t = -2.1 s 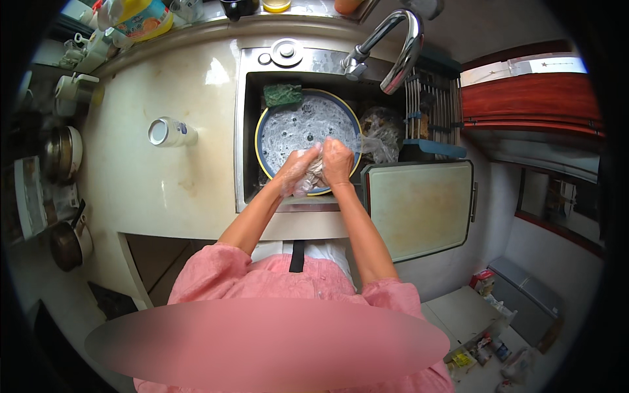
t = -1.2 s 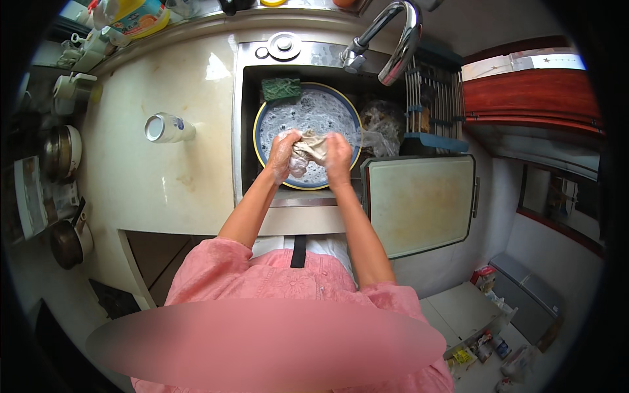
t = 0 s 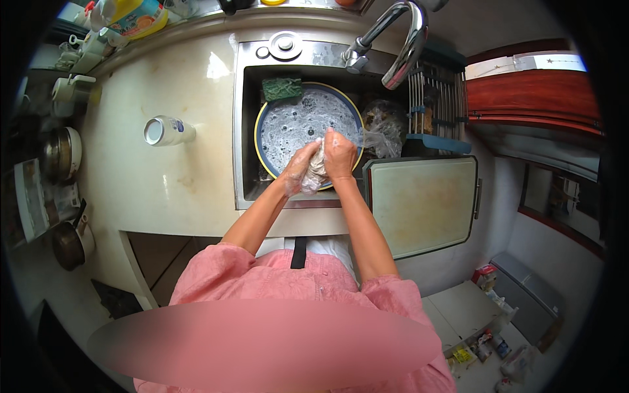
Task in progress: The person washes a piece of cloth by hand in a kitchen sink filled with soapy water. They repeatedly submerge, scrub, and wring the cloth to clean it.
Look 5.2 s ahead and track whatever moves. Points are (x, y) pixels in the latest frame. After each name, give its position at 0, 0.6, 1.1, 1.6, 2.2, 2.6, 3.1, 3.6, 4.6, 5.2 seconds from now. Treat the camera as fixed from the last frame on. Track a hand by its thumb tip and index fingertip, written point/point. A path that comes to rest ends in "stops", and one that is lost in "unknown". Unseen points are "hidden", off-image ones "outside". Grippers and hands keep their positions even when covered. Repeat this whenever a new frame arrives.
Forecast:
wet beige cloth: (316, 170) (316, 169) (315, 159) (321, 160) (308, 153) (302, 160) (306, 176) (317, 163) (311, 179) (308, 174)
left hand: (321, 145)/(328, 153) (316, 142)/(320, 153) (311, 130)/(318, 142) (317, 163)/(327, 142) (303, 132)/(306, 144) (311, 138)/(315, 149) (312, 143)/(317, 151) (318, 153)/(320, 151) (310, 138)/(316, 147) (307, 139)/(313, 150)
right hand: (329, 131)/(330, 144) (320, 140)/(321, 150) (327, 132)/(330, 132) (324, 146)/(321, 141) (323, 145)/(323, 155) (307, 146)/(309, 154) (314, 142)/(316, 153) (321, 150)/(323, 154) (312, 142)/(318, 153) (305, 146)/(308, 156)

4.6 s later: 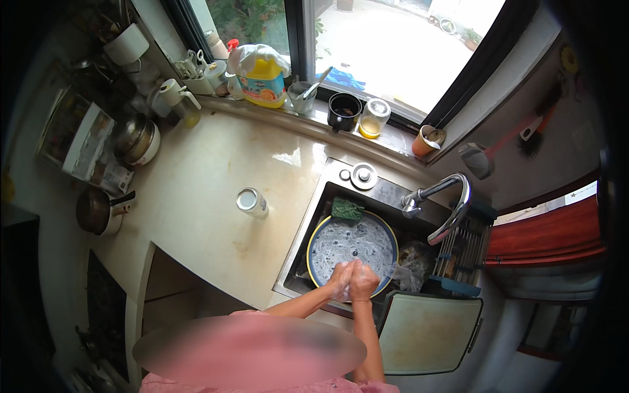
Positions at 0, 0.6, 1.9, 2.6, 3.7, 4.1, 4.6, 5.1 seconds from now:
wet beige cloth: (344, 290) (343, 285) (344, 292) (344, 289) (359, 273) (339, 278) (347, 291) (357, 281)
left hand: (355, 258)/(356, 267) (352, 258)/(353, 268) (355, 264)/(354, 274) (355, 263)/(358, 272) (350, 264)/(357, 262) (350, 255)/(352, 265) (356, 265)/(358, 273) (364, 268)/(363, 275)
right hand: (357, 262)/(358, 272) (350, 263)/(349, 271) (360, 261)/(358, 270) (363, 264)/(361, 272) (392, 269)/(388, 266) (348, 269)/(350, 274) (360, 261)/(360, 268) (382, 259)/(380, 269)

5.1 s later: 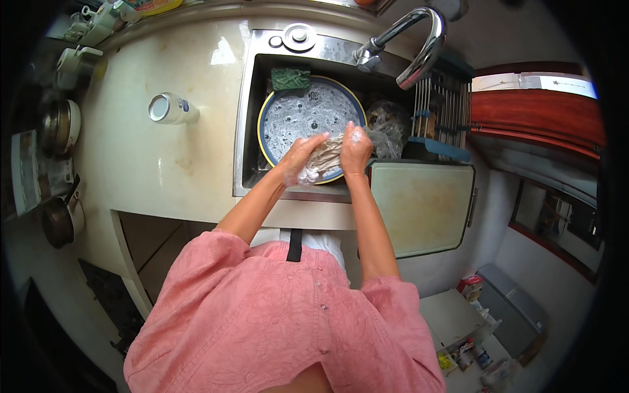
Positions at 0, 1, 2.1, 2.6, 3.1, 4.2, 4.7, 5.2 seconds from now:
wet beige cloth: (323, 157) (321, 146) (321, 159) (321, 153) (320, 154) (323, 182) (322, 170) (321, 158)
left hand: (326, 139)/(328, 148) (306, 127)/(312, 128) (310, 140)/(319, 136) (289, 130)/(295, 137) (312, 145)/(310, 148) (324, 145)/(328, 156) (311, 135)/(310, 144) (322, 140)/(327, 147)
right hand: (345, 125)/(347, 136) (347, 143)/(344, 154) (334, 152)/(333, 151) (364, 141)/(362, 139) (344, 141)/(346, 136) (326, 141)/(326, 152) (303, 141)/(305, 149) (351, 119)/(351, 134)

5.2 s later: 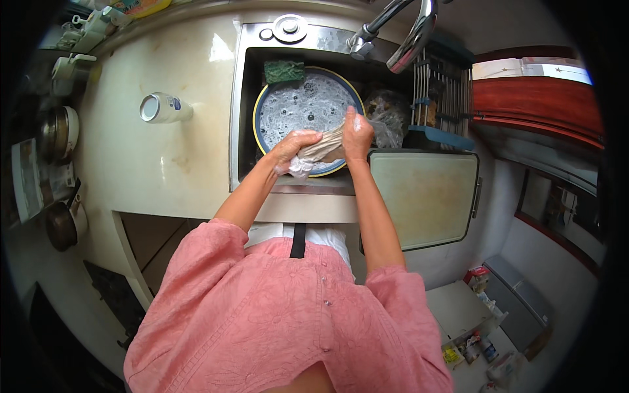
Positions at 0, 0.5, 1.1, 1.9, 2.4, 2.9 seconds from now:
wet beige cloth: (318, 150) (316, 161) (315, 136) (282, 150) (306, 167) (307, 150)
left hand: (319, 132)/(325, 140) (314, 130)/(321, 137) (305, 116)/(308, 122) (286, 123)/(293, 133) (307, 133)/(314, 140) (308, 123)/(315, 133)
right hand: (349, 109)/(349, 125) (316, 119)/(319, 131) (334, 114)/(333, 126) (288, 139)/(290, 145) (308, 127)/(309, 137) (322, 114)/(324, 126)

